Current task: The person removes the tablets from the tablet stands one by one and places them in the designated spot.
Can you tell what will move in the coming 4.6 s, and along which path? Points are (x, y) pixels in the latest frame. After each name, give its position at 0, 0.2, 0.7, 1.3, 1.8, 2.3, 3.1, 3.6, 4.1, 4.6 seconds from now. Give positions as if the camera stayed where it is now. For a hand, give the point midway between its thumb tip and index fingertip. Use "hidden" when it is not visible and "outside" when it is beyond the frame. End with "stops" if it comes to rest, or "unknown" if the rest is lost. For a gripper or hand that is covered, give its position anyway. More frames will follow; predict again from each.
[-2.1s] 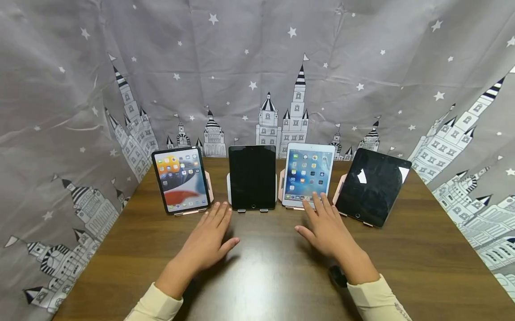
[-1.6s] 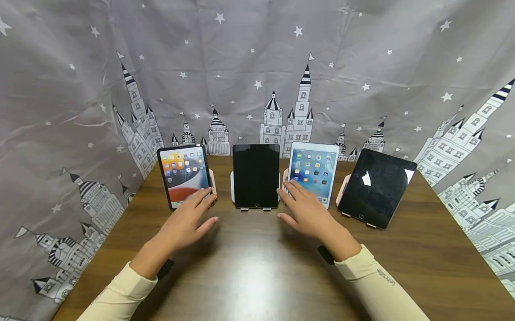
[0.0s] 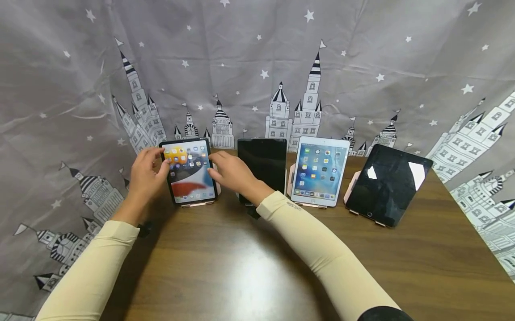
black-framed tablet with lit screen: (188, 171) (188, 171) (189, 172) (189, 172) (187, 174) (186, 174) (187, 179) (186, 186) (186, 198) (183, 208)
left hand: (163, 155) (156, 155) (157, 156) (161, 155) (159, 160) (157, 162) (157, 164) (157, 169) (158, 178) (158, 186)
right hand: (209, 163) (206, 160) (206, 153) (208, 151) (208, 153) (208, 155) (212, 162) (212, 169) (212, 181) (210, 190)

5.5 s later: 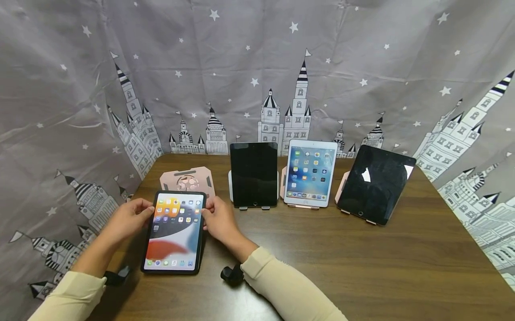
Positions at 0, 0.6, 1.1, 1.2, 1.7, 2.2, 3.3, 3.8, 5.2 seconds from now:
black-framed tablet with lit screen: (175, 232) (175, 245) (175, 252) (175, 252) (175, 254) (176, 255) (176, 257) (176, 256) (186, 264)
left hand: (152, 210) (155, 223) (158, 229) (159, 230) (159, 234) (160, 234) (160, 235) (161, 231) (215, 166)
right hand: (202, 211) (205, 225) (205, 232) (206, 232) (206, 233) (207, 234) (209, 235) (208, 235) (268, 171)

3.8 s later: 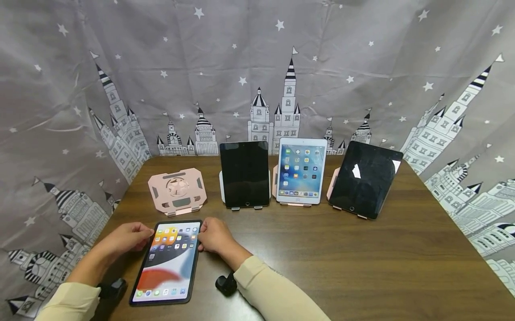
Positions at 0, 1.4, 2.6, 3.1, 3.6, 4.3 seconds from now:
black-framed tablet with lit screen: (167, 261) (177, 266) stops
left hand: (151, 236) (205, 167) (220, 157) (222, 158) (220, 158) (217, 160)
right hand: (200, 237) (259, 170) (268, 154) (268, 155) stops

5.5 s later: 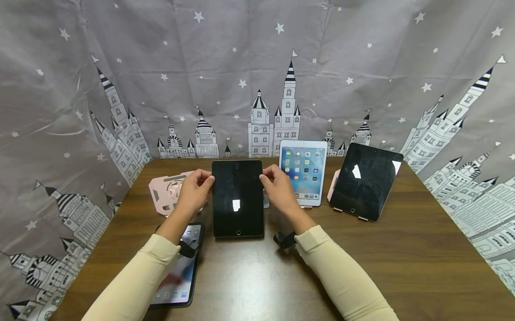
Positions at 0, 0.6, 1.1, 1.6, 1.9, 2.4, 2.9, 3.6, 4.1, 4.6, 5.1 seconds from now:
black tablet with dark screen: (237, 198) (236, 205) (233, 217) (228, 228) (226, 235) (225, 245) (226, 253) stops
left hand: (212, 178) (211, 184) (208, 194) (205, 205) (203, 211) (201, 221) (202, 229) stops
right hand: (261, 175) (261, 182) (258, 193) (254, 204) (253, 210) (251, 218) (251, 226) stops

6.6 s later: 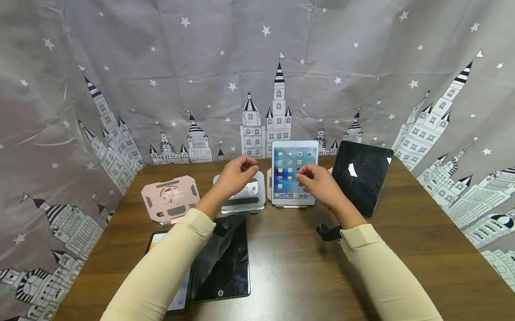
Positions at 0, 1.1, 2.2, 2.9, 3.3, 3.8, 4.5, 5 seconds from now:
white tablet with lit screen: (295, 172) (294, 172) (295, 170) (292, 174) (288, 182) (285, 198) (279, 219) (276, 228)
left hand: (257, 166) (274, 152) (273, 151) (269, 152) (265, 160) (261, 174) (254, 194) (250, 204)
right hand: (297, 177) (320, 153) (320, 152) (319, 154) (315, 161) (311, 176) (304, 194) (300, 203)

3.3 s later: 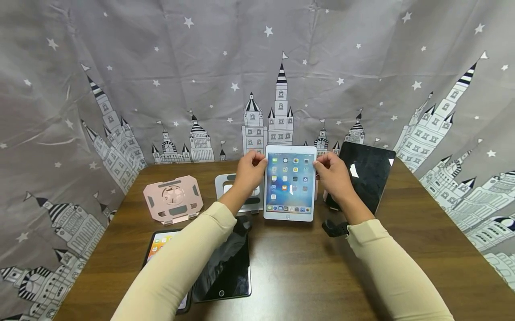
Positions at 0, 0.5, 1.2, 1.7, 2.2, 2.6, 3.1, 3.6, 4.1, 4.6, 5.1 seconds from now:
white tablet with lit screen: (290, 183) (287, 198) (281, 220) (278, 229) (278, 237) (278, 245) (278, 254) stops
left hand: (267, 160) (263, 175) (256, 195) (251, 205) (251, 212) (250, 223) (250, 231) stops
right hand: (317, 162) (312, 177) (305, 195) (302, 203) (300, 211) (300, 219) (299, 229) stops

